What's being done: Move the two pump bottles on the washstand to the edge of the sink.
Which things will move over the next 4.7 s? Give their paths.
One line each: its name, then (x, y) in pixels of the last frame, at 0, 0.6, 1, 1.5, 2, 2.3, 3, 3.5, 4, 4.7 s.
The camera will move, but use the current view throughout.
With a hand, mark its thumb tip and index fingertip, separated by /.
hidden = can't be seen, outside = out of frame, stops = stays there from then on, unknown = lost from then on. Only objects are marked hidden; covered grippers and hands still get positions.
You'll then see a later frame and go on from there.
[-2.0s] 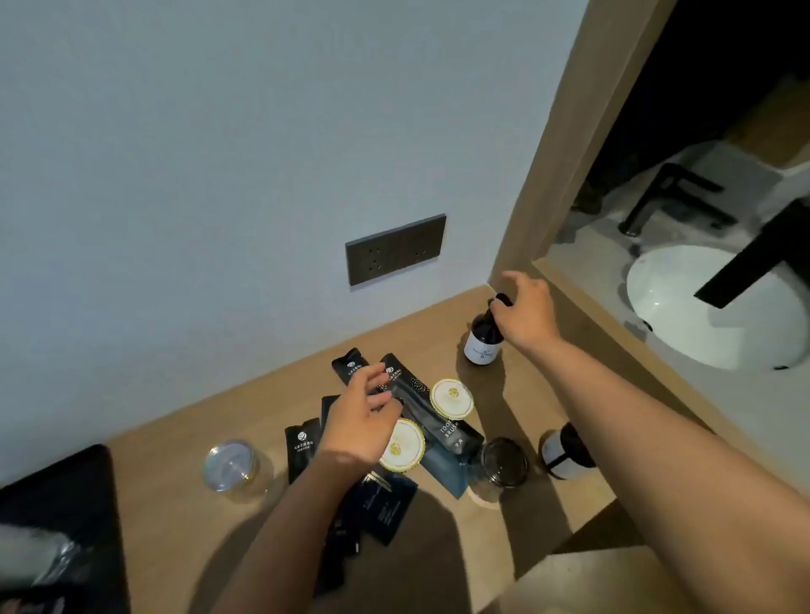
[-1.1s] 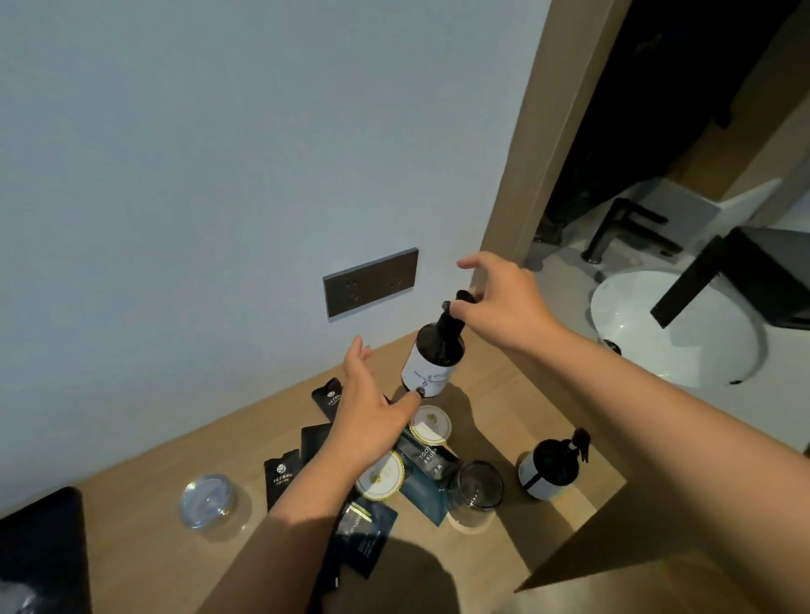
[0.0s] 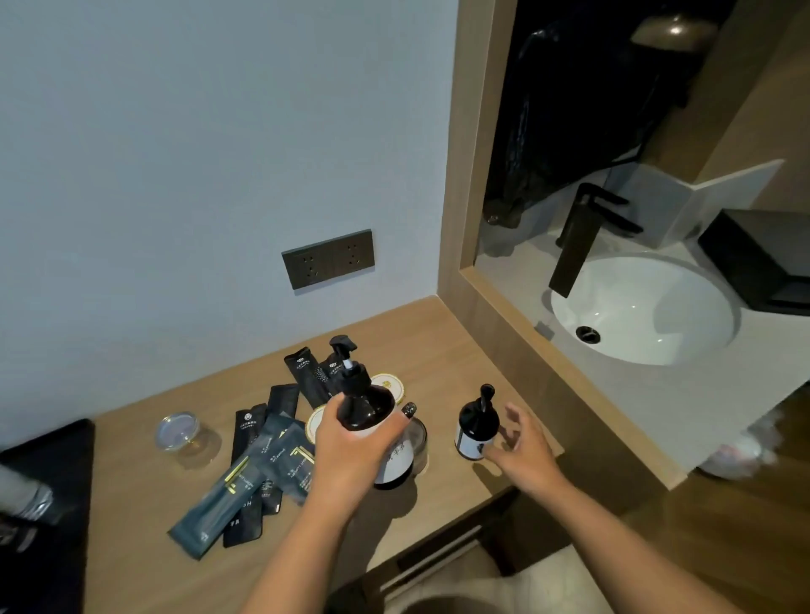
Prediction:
dark pump bottle with white label: (371, 420) (364, 399) (461, 390) (681, 400) (704, 340) (693, 291) (616, 267) (518, 267) (500, 260) (514, 249)
dark pump bottle with white label: (477, 428) (483, 422) (575, 401) outside outside outside (737, 231) (663, 234) (657, 243) (647, 220)
left hand: (405, 415)/(382, 395) (396, 400)/(378, 374) (507, 393)/(491, 370) (770, 390)/(750, 382) (786, 323)/(734, 305) (763, 270)/(723, 255) (685, 252)/(650, 233) (567, 256)/(536, 243) (545, 247)/(508, 238) (570, 237)/(542, 227)
right hand: (477, 452)/(498, 405) (455, 427)/(485, 402) (560, 403)/(588, 368) outside outside outside (744, 230)/(741, 215) (664, 239)/(664, 220) (658, 251)/(654, 231) (647, 226)/(646, 205)

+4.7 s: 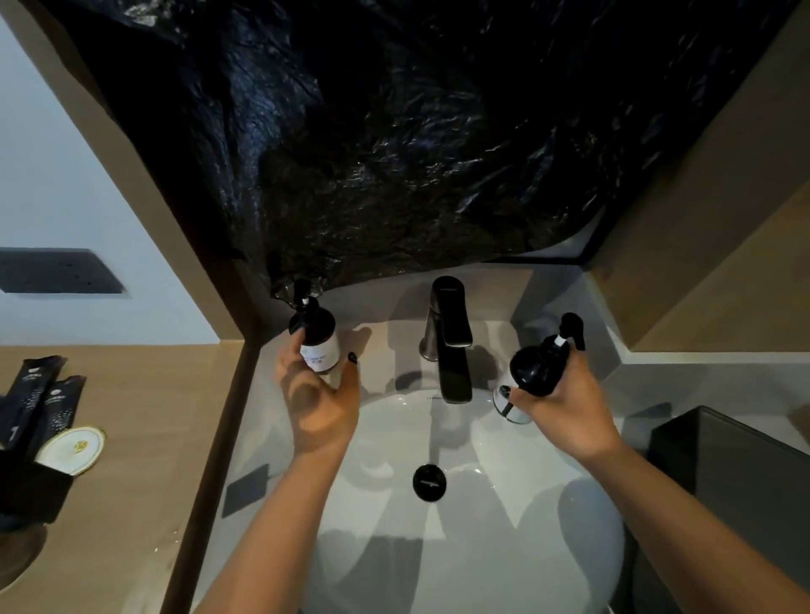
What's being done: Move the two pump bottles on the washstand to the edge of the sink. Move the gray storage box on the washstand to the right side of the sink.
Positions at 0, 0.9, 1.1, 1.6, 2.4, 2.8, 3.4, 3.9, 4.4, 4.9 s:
dark pump bottle with white label: (532, 376) (519, 330) stops
gray storage box with drawer: (734, 487) (734, 487) (734, 487) (734, 487) (715, 515) (708, 515) (758, 519) (773, 518) (762, 501) (783, 506)
left hand: (352, 362)/(306, 331) (416, 365)/(401, 319) (419, 366)/(403, 318) (517, 446)/(515, 388) outside outside/(753, 595) outside outside outside outside
right hand: (507, 391)/(533, 352) (506, 345)/(537, 312) (505, 354)/(547, 316) (572, 477)/(615, 418) outside outside outside outside outside outside

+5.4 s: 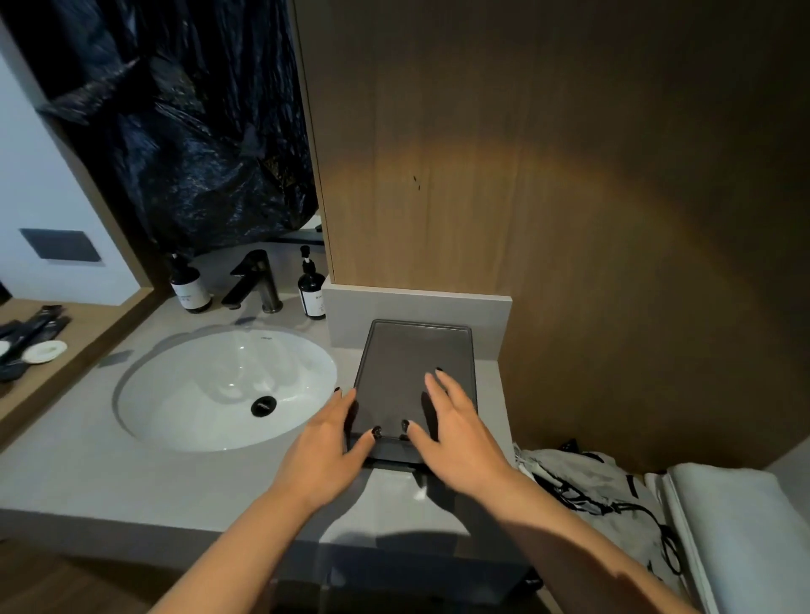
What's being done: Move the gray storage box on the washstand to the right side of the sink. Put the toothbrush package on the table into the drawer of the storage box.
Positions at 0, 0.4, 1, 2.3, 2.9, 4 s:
left hand: (374, 427)/(353, 380) (303, 439)/(293, 394) outside/(12, 455) outside outside outside
right hand: (406, 418)/(427, 364) (353, 417)/(379, 370) (39, 518)/(110, 444) outside outside outside

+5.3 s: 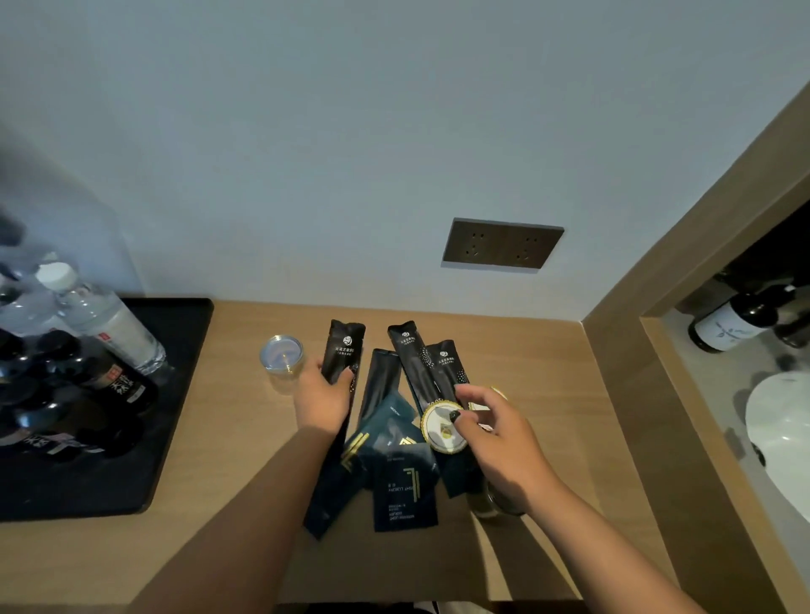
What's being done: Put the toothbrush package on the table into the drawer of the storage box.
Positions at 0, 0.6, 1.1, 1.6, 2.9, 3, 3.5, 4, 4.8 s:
black toothbrush package: (337, 386) (328, 347) (473, 324) (521, 339) (589, 346) (612, 364) outside hidden hidden
black toothbrush package: (420, 373) (420, 373) (420, 373) (426, 365) (441, 358) (450, 379) (498, 602) outside outside
left hand: (349, 370)/(340, 370) (313, 324)/(329, 316) (367, 371)/(369, 364) (435, 364)/(411, 367) (466, 359)/(438, 333) (476, 381)/(440, 347) (533, 584)/(573, 561) outside unknown
right hand: (459, 414)/(450, 386) (355, 409)/(353, 397) (469, 369)/(466, 362) (511, 380)/(505, 376) (567, 374)/(548, 375) (584, 394)/(563, 392) outside outside unknown

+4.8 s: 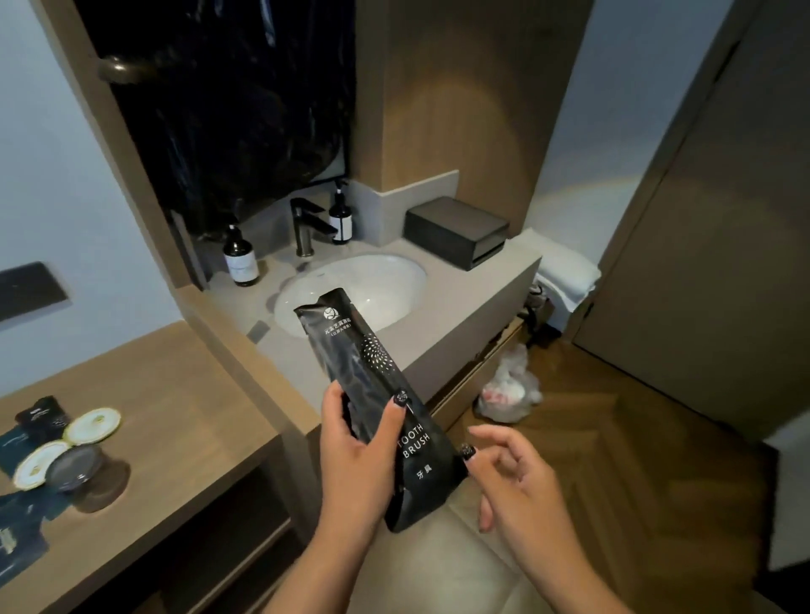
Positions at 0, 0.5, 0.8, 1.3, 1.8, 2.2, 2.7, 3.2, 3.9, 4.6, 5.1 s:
gray storage box with drawer: (456, 229) (456, 229) (456, 229) (456, 229) (456, 229) (456, 229) (462, 227) (471, 223) (485, 214) (494, 209) (501, 202)
black toothbrush package: (380, 399) (522, 330) (496, 279) (479, 239) (494, 232) (501, 235) (504, 243) (507, 256) (528, 260) (533, 263) (505, 257)
black toothbrush package: (361, 411) (522, 331) (491, 273) (476, 224) (509, 214) (522, 210) (530, 213) (535, 226) (552, 236) (551, 242) (522, 236)
left hand: (399, 401)/(380, 374) (530, 327)/(508, 304) (501, 275)/(482, 260) (484, 236)/(471, 221) (495, 230)/(482, 219) (501, 232)/(486, 223) (504, 243)/(491, 229) (505, 255)/(493, 241) (526, 257)/(514, 241) (535, 257)/(518, 246) (508, 246)/(483, 245)
right hand: (467, 457)/(463, 438) (599, 349)/(592, 337) (565, 288)/(559, 282) (539, 228)/(535, 225) (514, 232)/(512, 234) (499, 232)/(497, 242) (500, 236)/(493, 247) (506, 240)/(505, 246) (532, 253)/(531, 257) (553, 267)/(547, 274) (551, 225)/(551, 219)

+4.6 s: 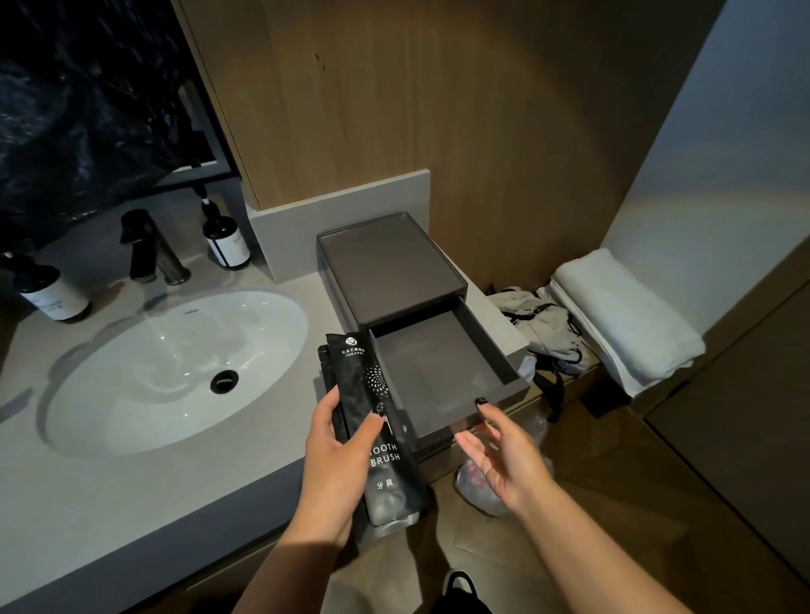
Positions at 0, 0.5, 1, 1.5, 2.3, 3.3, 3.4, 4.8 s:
black toothbrush package: (371, 428) (357, 382) (359, 319) (364, 320) (408, 352) (416, 367) stops
black toothbrush package: (346, 433) (334, 382) (343, 327) (349, 329) (371, 364) (334, 421) (331, 419) (469, 368)
left hand: (381, 413)/(358, 379) (363, 364)/(331, 347) (360, 316)/(353, 295) (366, 309)/(349, 296) (379, 348)/(378, 322) (323, 410)/(327, 395) (321, 408)/(327, 395) (398, 368)/(389, 354)
right hand: (473, 409)/(473, 408) (497, 320)/(514, 301) (437, 298)/(455, 264) (438, 295)/(453, 262) (417, 344)/(411, 351) (417, 355)/(415, 351) (415, 357)/(414, 351) (478, 373)/(471, 374)

